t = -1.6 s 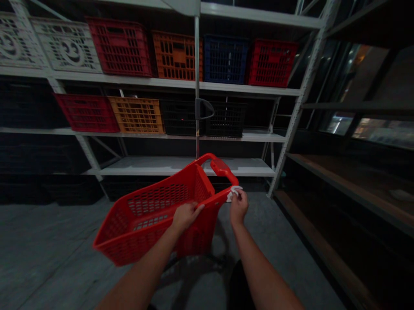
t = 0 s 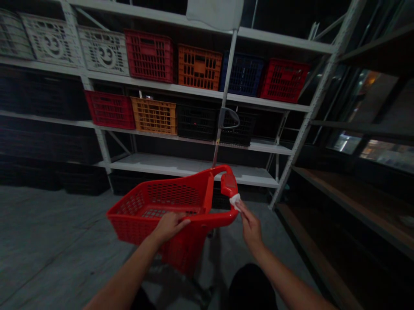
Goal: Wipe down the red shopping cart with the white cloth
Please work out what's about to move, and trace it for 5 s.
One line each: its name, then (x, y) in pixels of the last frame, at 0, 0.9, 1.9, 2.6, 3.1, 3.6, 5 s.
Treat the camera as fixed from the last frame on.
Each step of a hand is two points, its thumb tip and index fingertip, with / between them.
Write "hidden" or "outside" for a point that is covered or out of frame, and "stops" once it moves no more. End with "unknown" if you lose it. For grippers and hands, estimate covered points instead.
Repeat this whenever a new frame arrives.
white cloth: (235, 201) (235, 184) (218, 188) (195, 216) (193, 214) (194, 213) (229, 184)
left hand: (190, 219)/(185, 223) (210, 220)/(206, 228) (207, 228)/(193, 232) (203, 229)/(192, 230) (196, 226)/(186, 227) (196, 226)/(187, 227) (165, 218)/(162, 217)
right hand: (241, 213)/(235, 203) (238, 197)/(232, 187) (219, 197)/(212, 191) (199, 207)/(194, 216) (197, 209)/(193, 219) (198, 210)/(193, 216) (235, 187)/(229, 183)

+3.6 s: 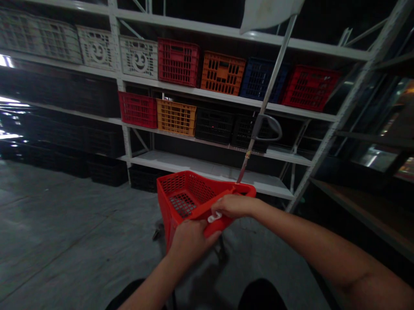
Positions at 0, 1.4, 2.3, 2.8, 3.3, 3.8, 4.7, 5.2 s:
red shopping cart: (194, 210) (200, 210) (200, 210) (200, 209) (199, 209) (197, 210) (201, 211) (212, 210)
white cloth: (214, 216) (248, 190) (232, 198) (237, 201) (250, 188) (246, 204) (251, 190) (232, 192)
left hand: (218, 231)/(207, 230) (188, 217)/(183, 216) (186, 198)/(175, 205) (192, 200)/(180, 208) (191, 204)/(179, 210) (186, 202)/(174, 210) (170, 197)/(168, 198) (217, 211)/(214, 206)
right hand: (218, 214)/(213, 219) (254, 194)/(247, 189) (226, 201)/(220, 199) (233, 209)/(230, 196) (255, 191)/(253, 184) (247, 197)/(241, 196) (255, 186)/(248, 185) (224, 187)/(227, 191)

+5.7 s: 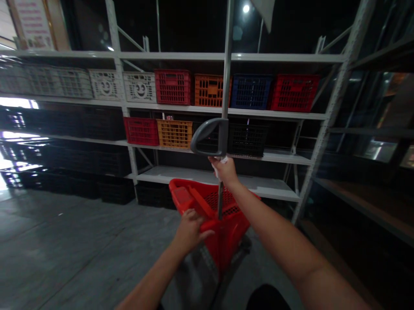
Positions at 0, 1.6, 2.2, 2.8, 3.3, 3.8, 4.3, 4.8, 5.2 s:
white cloth: (221, 165) hidden (211, 219) (208, 221) (233, 223) (255, 223) (268, 233) (215, 297) (210, 308)
left hand: (213, 232)/(205, 225) (199, 227)/(188, 231) (193, 215)/(186, 223) (186, 209)/(179, 217) (181, 202)/(174, 208) (179, 201)/(175, 203) (179, 203)/(173, 193) (214, 284)/(217, 275) (213, 292)/(211, 297)

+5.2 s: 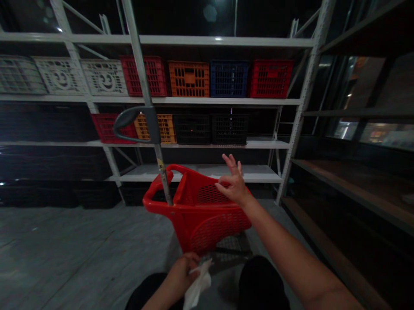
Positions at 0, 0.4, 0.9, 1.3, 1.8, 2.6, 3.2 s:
white cloth: (198, 284) (200, 288) (203, 268) (200, 262) (189, 249) (200, 209) (209, 210)
left hand: (200, 271)/(199, 275) (203, 267)/(199, 278) (201, 256)/(202, 262) (198, 264)/(196, 266) (186, 238)/(194, 247) (169, 202)/(163, 204) (164, 200)/(158, 198)
right hand: (217, 185)/(219, 187) (206, 186)/(207, 188) (204, 194)/(202, 186) (206, 243)/(209, 241) (195, 270)/(186, 249) (203, 218)/(194, 207) (213, 219)/(205, 208)

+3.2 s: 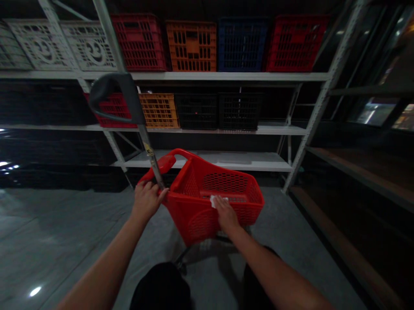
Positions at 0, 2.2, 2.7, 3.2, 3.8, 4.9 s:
red shopping cart: (207, 198) hidden hidden (196, 200) stops
white cloth: (217, 201) (229, 205) (224, 214) (209, 231) (222, 221) (205, 233)
right hand: (222, 211)/(213, 199) (232, 217)/(224, 208) (231, 224)/(221, 216) (217, 244)/(206, 235) (228, 235)/(218, 227) (213, 246)/(201, 239)

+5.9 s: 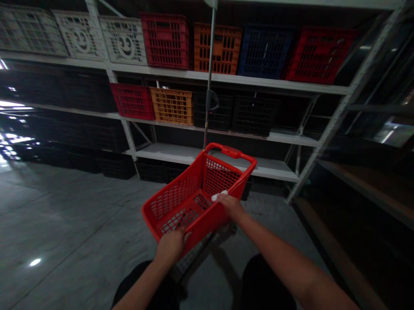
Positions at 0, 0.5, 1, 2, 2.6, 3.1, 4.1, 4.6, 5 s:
red shopping cart: (197, 200) (200, 201) (201, 203) (206, 200) (205, 201) (204, 199) (209, 193) (206, 192) (202, 193)
white cloth: (219, 196) (208, 204) (280, 171) (264, 195) (261, 189) (264, 199) (251, 173) (238, 172) (231, 172)
left hand: (189, 232)/(183, 235) (180, 227)/(174, 233) (177, 217)/(166, 226) (227, 198)/(219, 203) (216, 203)/(209, 207) (211, 201)/(205, 206) (237, 203)/(224, 199) (231, 203)/(220, 201) (229, 203)/(218, 200)
right hand: (224, 202)/(216, 199) (211, 212)/(202, 208) (286, 178)/(280, 171) (264, 199)/(262, 194) (265, 194)/(260, 198) (275, 210)/(262, 200) (254, 180)/(243, 172) (241, 178)/(235, 175) (238, 172)/(231, 175)

